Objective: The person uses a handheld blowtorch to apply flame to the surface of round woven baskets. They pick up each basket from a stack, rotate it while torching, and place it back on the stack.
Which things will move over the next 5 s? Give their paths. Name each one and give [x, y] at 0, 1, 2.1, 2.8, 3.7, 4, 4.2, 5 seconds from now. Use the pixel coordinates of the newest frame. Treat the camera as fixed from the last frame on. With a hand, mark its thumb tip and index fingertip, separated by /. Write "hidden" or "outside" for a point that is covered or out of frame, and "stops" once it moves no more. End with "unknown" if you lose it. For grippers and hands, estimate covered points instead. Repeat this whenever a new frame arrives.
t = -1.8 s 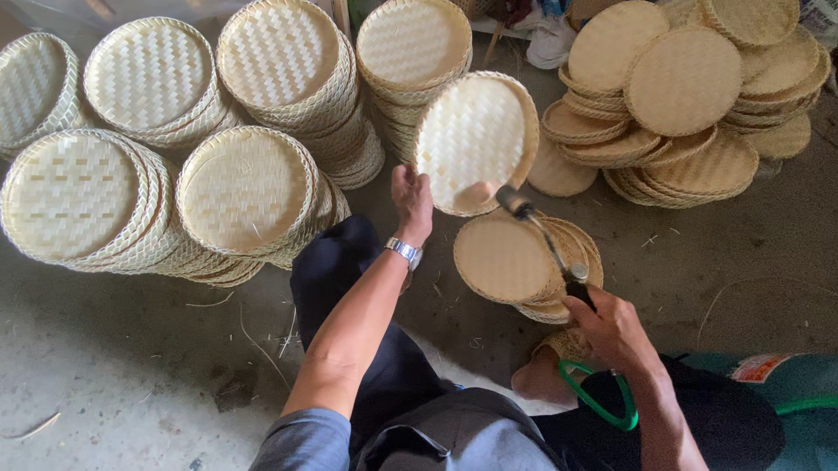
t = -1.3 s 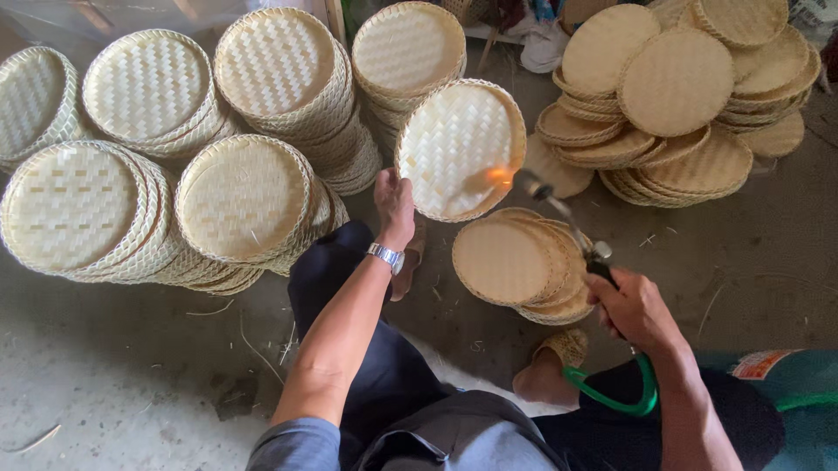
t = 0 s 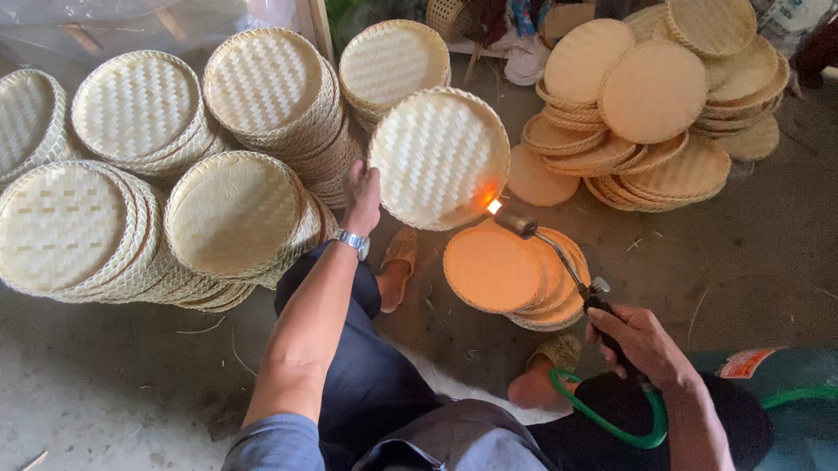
blowtorch with green hose: [587, 293] [609, 257] [563, 267] [580, 268] [564, 260] [549, 264] [551, 274] [590, 271]
round woven bamboo basket: [439, 158] [438, 172] [427, 217] [444, 202] [466, 190] [467, 178] [456, 168] [427, 147]
left hand: [375, 170]/[377, 171] [387, 144]/[394, 127] [425, 197]/[431, 183] [390, 189]/[396, 183] [413, 196]/[420, 184] [417, 193]/[422, 182] [402, 184]/[405, 174] [356, 176]/[358, 167]
right hand: [596, 308]/[594, 336] [622, 280]/[613, 304] [573, 287]/[572, 312] [583, 286]/[578, 310] [574, 283]/[572, 306] [559, 284]/[560, 310] [561, 295]/[562, 320] [598, 297]/[596, 322]

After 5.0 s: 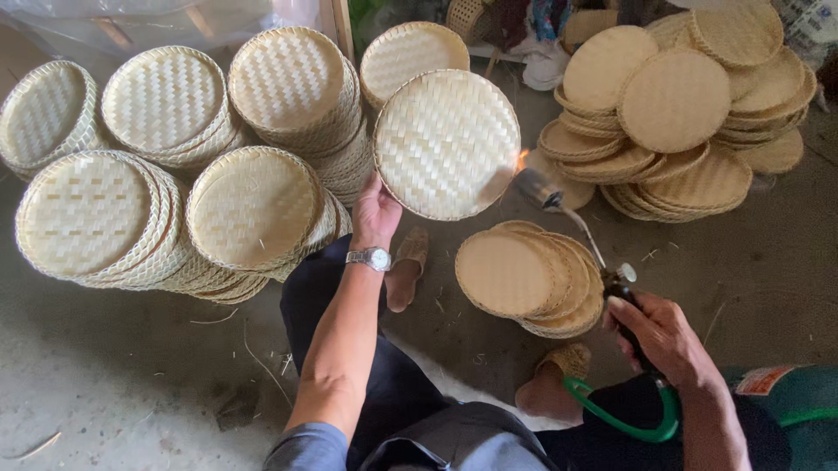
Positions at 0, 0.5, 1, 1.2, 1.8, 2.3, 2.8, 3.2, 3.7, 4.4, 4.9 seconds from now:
blowtorch with green hose: [609, 276] [622, 265] [625, 267] [599, 257] [655, 234] [647, 225] [635, 217] [641, 217] [641, 224] [594, 258] [593, 248]
round woven bamboo basket: [446, 145] [445, 153] [452, 189] [468, 193] [469, 59] [427, 29] [417, 45] stops
round woven bamboo basket: [503, 273] [503, 273] [503, 273] [503, 273] [503, 273] [503, 273] [503, 273] [503, 273] [521, 272] [457, 105] [452, 108]
left hand: [375, 171]/[377, 162] [362, 153]/[370, 142] [389, 165]/[397, 157] [420, 173]/[426, 166] [463, 113]/[467, 102] [422, 92]/[436, 85] [458, 154]/[441, 123] [468, 274]/[456, 261] [484, 265]/[481, 271] [413, 163]/[417, 157] [406, 168]/[408, 164]
right hand: [616, 303]/[613, 327] [633, 293]/[624, 319] [634, 284]/[625, 312] [612, 281]/[606, 307] [663, 253]/[653, 275] [657, 240]/[647, 254] [642, 234]/[635, 255] [644, 237]/[637, 257] [646, 243]/[640, 264] [601, 285]/[601, 301] [594, 271]/[595, 297]

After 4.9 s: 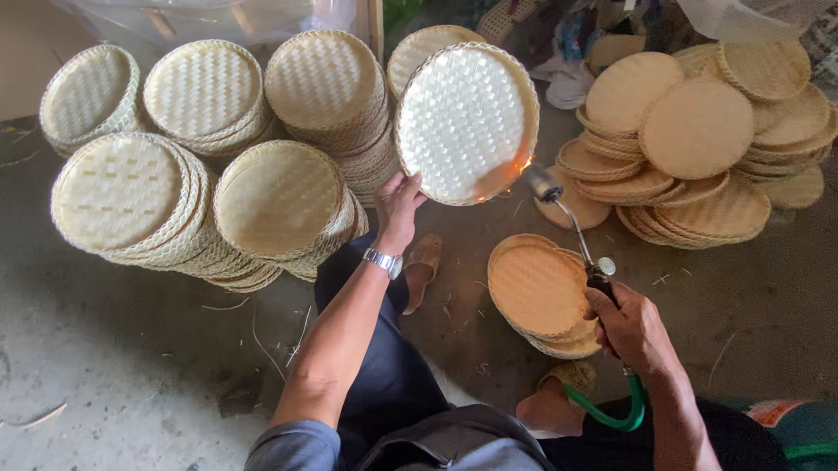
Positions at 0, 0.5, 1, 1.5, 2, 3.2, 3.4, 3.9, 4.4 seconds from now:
blowtorch with green hose: [592, 268] [628, 258] [643, 227] [637, 230] [626, 247] [599, 225] [627, 229] [618, 262] [546, 255]
round woven bamboo basket: [467, 124] [471, 136] [474, 147] [477, 163] [480, 169] [505, 190] [498, 189] [492, 184] [513, 193]
left hand: [418, 177]/[420, 173] [416, 176]/[421, 178] [420, 179]/[424, 182] [423, 182]/[428, 182] [426, 183]/[427, 183] [455, 198]/[449, 201] [452, 196]/[445, 198] [442, 197]/[438, 201] [461, 224]/[466, 220]
right hand: [591, 290]/[591, 316] [623, 279]/[622, 310] [646, 251]/[644, 282] [641, 248]/[641, 280] [631, 261]/[631, 294] [607, 246]/[608, 272] [619, 243]/[618, 273] [618, 282]/[614, 311] [550, 277]/[550, 296]

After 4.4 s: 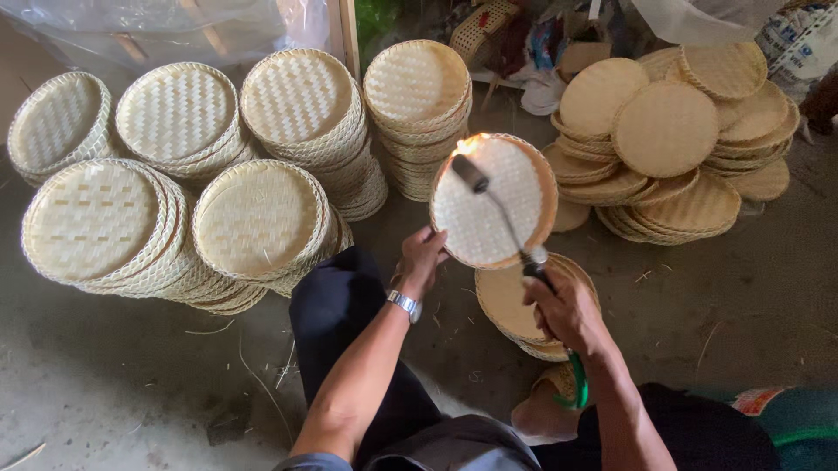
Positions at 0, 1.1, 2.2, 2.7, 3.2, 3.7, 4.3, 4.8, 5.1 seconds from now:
blowtorch with green hose: [528, 260] [635, 250] [594, 283] [566, 267] [595, 276] [551, 279] [569, 296] [595, 265] [598, 266]
round woven bamboo basket: [494, 200] [544, 246] [486, 236] [472, 220] [477, 208] [494, 180] [466, 150] [462, 157] [461, 165]
left hand: [444, 232]/[449, 228] [480, 285]/[465, 264] [451, 218]/[441, 218] [432, 213]/[425, 207] [427, 210]/[420, 204] [439, 206]/[436, 204] [415, 190]/[411, 185] [409, 191]/[406, 187] [409, 193]/[405, 193]
right hand: [532, 282]/[534, 301] [609, 275]/[619, 277] [593, 305]/[590, 324] [568, 293]/[569, 316] [589, 293]/[587, 318] [554, 299]/[559, 324] [568, 321]/[571, 340] [595, 291]/[597, 317] [600, 289]/[604, 315]

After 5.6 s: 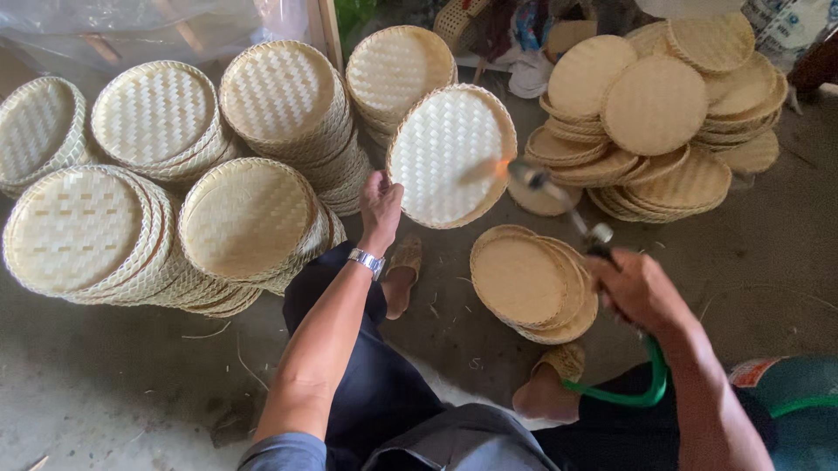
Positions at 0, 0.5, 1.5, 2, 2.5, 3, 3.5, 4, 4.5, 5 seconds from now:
blowtorch with green hose: [591, 239] [603, 238] [583, 249] [644, 276] [616, 280] [561, 274] [574, 269] [564, 267] [564, 286] [572, 288]
round woven bamboo basket: [452, 157] [454, 162] [478, 210] [477, 256] [469, 196] [458, 209] [457, 197] [469, 182] [439, 152] [423, 148]
left hand: [399, 186]/[398, 183] [399, 183]/[398, 182] [430, 198]/[434, 169] [454, 256]/[471, 234] [459, 211]/[447, 205] [428, 196]/[432, 210] [416, 198]/[421, 206] [433, 199]/[440, 193] [400, 174]/[407, 165] [374, 177]/[385, 171]
right hand: [593, 263]/[599, 289] [602, 258]/[609, 285] [585, 267]/[586, 293] [640, 292]/[635, 319] [615, 302]/[612, 326] [570, 295]/[572, 319] [580, 292]/[578, 316] [567, 293]/[573, 321] [568, 309]/[579, 337] [581, 308]/[584, 335]

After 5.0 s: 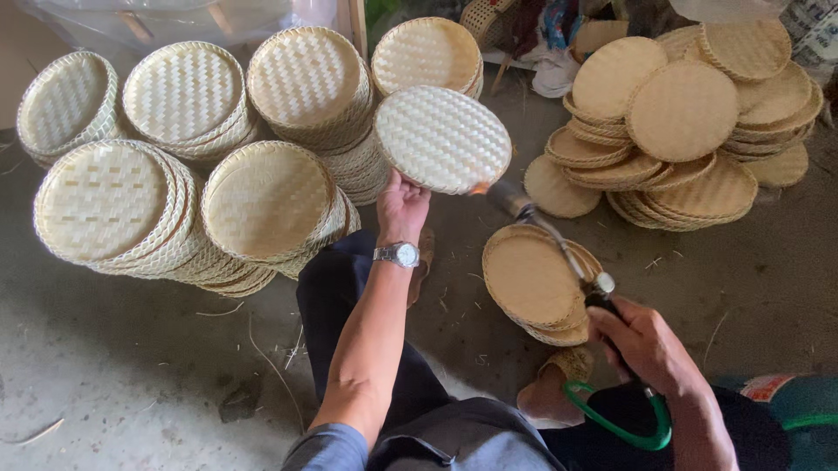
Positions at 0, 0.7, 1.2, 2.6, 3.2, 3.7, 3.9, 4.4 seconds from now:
blowtorch with green hose: [588, 288] [626, 273] [631, 276] [630, 268] [641, 250] [605, 257] [597, 267] [615, 276]
round woven bamboo basket: [443, 140] [447, 130] [451, 140] [469, 190] [487, 195] [492, 184] [495, 173] [475, 155]
left hand: [391, 167]/[403, 162] [373, 150]/[384, 141] [369, 133]/[384, 124] [422, 163]/[429, 161] [446, 178]/[453, 178] [461, 186]/[471, 181] [456, 179]/[465, 173] [426, 164]/[431, 157]
right hand: [597, 308]/[597, 336] [631, 298]/[629, 326] [646, 298]/[639, 329] [643, 290]/[637, 319] [640, 271]/[636, 299] [610, 277]/[618, 311] [606, 284]/[616, 318] [621, 302]/[626, 328]

